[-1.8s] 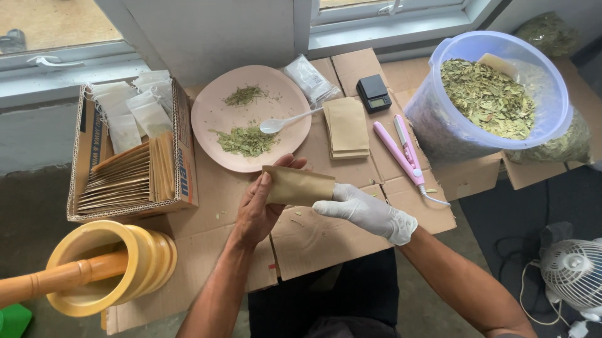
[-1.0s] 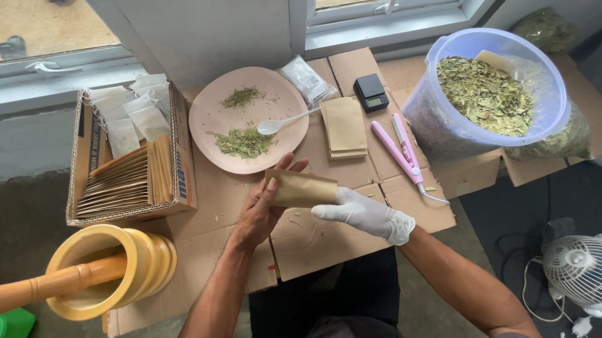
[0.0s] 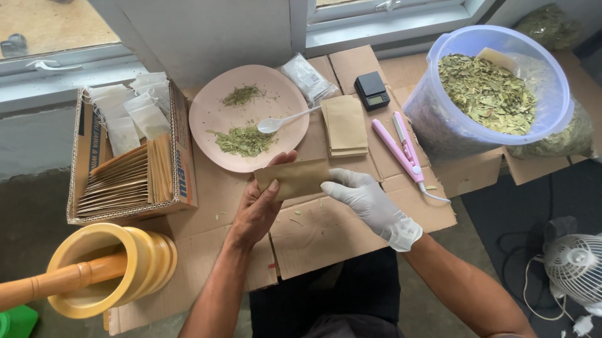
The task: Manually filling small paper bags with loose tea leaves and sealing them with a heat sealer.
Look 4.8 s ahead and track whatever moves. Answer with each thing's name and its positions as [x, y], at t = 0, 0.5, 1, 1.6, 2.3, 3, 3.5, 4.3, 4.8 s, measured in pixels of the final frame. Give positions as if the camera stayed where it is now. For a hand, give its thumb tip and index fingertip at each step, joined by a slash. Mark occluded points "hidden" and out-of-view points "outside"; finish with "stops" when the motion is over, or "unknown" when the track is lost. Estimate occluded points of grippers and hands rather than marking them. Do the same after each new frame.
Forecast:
brown paper pouch: [293, 179] [290, 173] [284, 171] [281, 173] [305, 213] [311, 209] [307, 214] [304, 206] [303, 207]
left hand: [276, 182]/[282, 153] [273, 180]/[276, 154] [267, 177]/[270, 150] [265, 178]/[271, 157] [312, 194]/[307, 204] [307, 197]/[305, 201] [304, 188]/[304, 186] [291, 182]/[293, 176] [287, 183]/[290, 175]
right hand: [317, 185]/[312, 172] [331, 160]/[331, 149] [321, 164]/[313, 146] [312, 184]/[306, 172] [321, 201]/[320, 194] [314, 193]/[316, 177] [309, 192]/[311, 190] [310, 179]/[307, 174] [307, 178]/[302, 172]

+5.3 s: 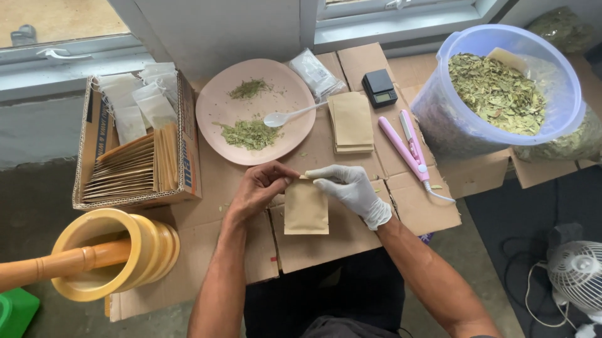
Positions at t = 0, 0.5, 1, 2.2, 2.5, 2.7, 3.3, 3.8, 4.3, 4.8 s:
brown paper pouch: [307, 207] [309, 198] [309, 198] [295, 171] [301, 177] [299, 177] [297, 176] [290, 180] [291, 174] [292, 174]
pink heat sealer: [407, 147] [407, 147] [407, 147] [371, 143] [327, 165] [324, 162] [319, 161] [314, 161] [313, 161] [308, 162]
left hand: [291, 180]/[297, 173] [291, 179]/[298, 162] [298, 174]/[300, 165] [289, 173]/[291, 159] [300, 177]/[303, 169] [299, 175]/[302, 171] [284, 165]/[293, 166] [281, 162]/[288, 166] [280, 163]/[287, 164] [278, 164]/[285, 163]
right hand: [309, 183]/[306, 172] [311, 181]/[310, 168] [317, 170]/[317, 170] [372, 149]/[387, 122] [311, 181]/[320, 151] [315, 173]/[321, 155] [312, 166]/[313, 159] [307, 166]/[308, 158] [309, 166]/[310, 161] [312, 165]/[310, 176]

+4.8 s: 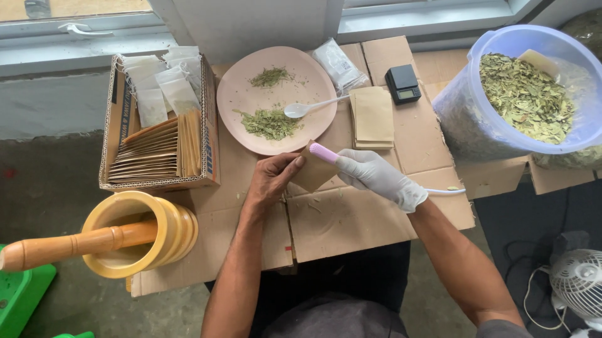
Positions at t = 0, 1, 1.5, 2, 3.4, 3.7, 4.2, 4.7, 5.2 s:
left hand: [301, 158]/[307, 156] [310, 162]/[314, 163] [303, 162]/[310, 160] [298, 157]/[309, 159] [304, 162]/[316, 162] [307, 161]/[317, 163] [303, 162]/[315, 163] [300, 159]/[312, 159] [296, 156]/[309, 157]
right hand: [334, 160]/[331, 170] [334, 160]/[339, 146] [337, 157]/[336, 166] stops

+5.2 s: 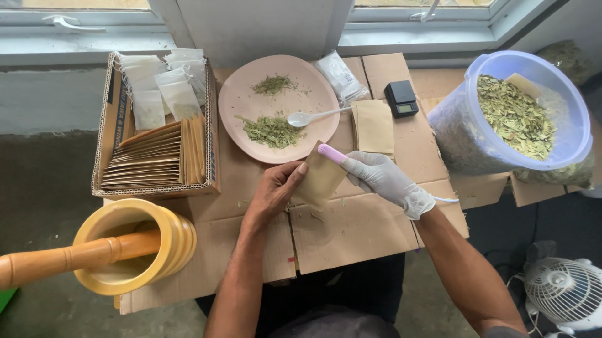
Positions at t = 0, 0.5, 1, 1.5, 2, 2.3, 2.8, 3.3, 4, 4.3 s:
pink heat sealer: [339, 157] [337, 156] [337, 156] [337, 156] [337, 157] [338, 157] [339, 159] [354, 152] [440, 146] [432, 150]
right hand: [339, 160]/[343, 174] [338, 159]/[340, 171] [337, 160]/[340, 173] [338, 161]/[339, 171] [339, 161]/[340, 172] [340, 161]/[342, 172] [340, 162]/[345, 177] [355, 154]/[349, 156] [423, 153]/[448, 138] [417, 159]/[443, 140]

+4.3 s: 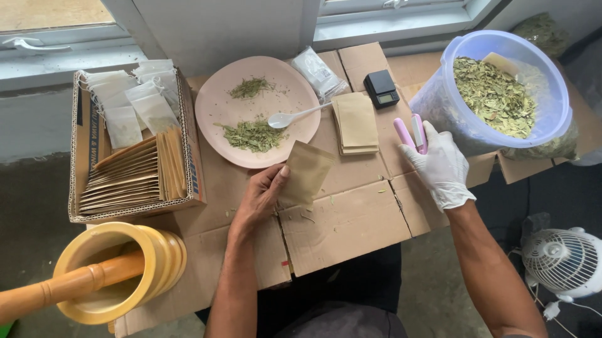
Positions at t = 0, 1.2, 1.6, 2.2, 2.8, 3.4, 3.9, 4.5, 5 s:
brown paper pouch: [306, 173] [265, 156] [238, 155] [250, 165] [270, 171] [85, 108] [125, 126] [128, 148] [126, 150]
pink heat sealer: [414, 138] [412, 155] stops
left hand: [282, 171]/[295, 172] [242, 157]/[259, 154] [210, 165]/[229, 157] [223, 175]/[194, 146] [230, 176]/[244, 179] [35, 97]/[57, 97] [79, 116]/[97, 119] [118, 147]/[116, 150] [109, 154]/[118, 148]
right hand: [400, 149]/[424, 126] [319, 170]/[315, 155] [281, 170]/[276, 151] [273, 158]/[269, 152] [280, 172]/[278, 168] [351, 157]/[341, 149] [361, 165]/[354, 160] stops

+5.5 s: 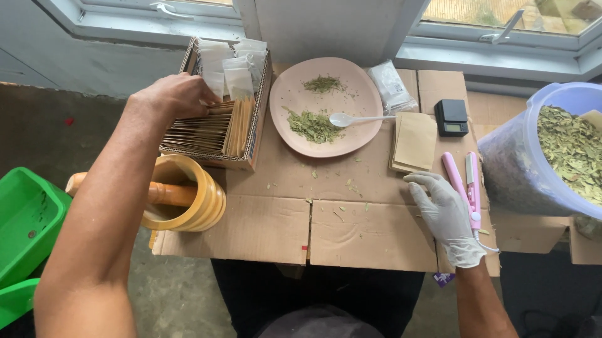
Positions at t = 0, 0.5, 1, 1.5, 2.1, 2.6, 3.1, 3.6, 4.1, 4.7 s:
white filled tea bag: [214, 84] [214, 84] [214, 84] [214, 84] [214, 84] [214, 84] [214, 84] [220, 93] [218, 91] [311, 96]
left hand: [204, 113]/[216, 104] [215, 43]/[219, 37] [371, 183]/[367, 181] [349, 177]/[334, 188] [346, 174]/[333, 186] [342, 177]/[333, 188] [239, 3]/[239, 19] [220, 76]/[219, 74] [221, 73]/[222, 73] [289, 91]/[282, 97]
right hand: [412, 185]/[407, 175] [364, 187]/[360, 182] [369, 163]/[364, 160] [367, 163]/[362, 162] [367, 162]/[362, 162] [367, 163]/[363, 162] [370, 163]/[364, 165] [367, 161]/[363, 160] [368, 161]/[363, 161] [388, 157]/[386, 151]

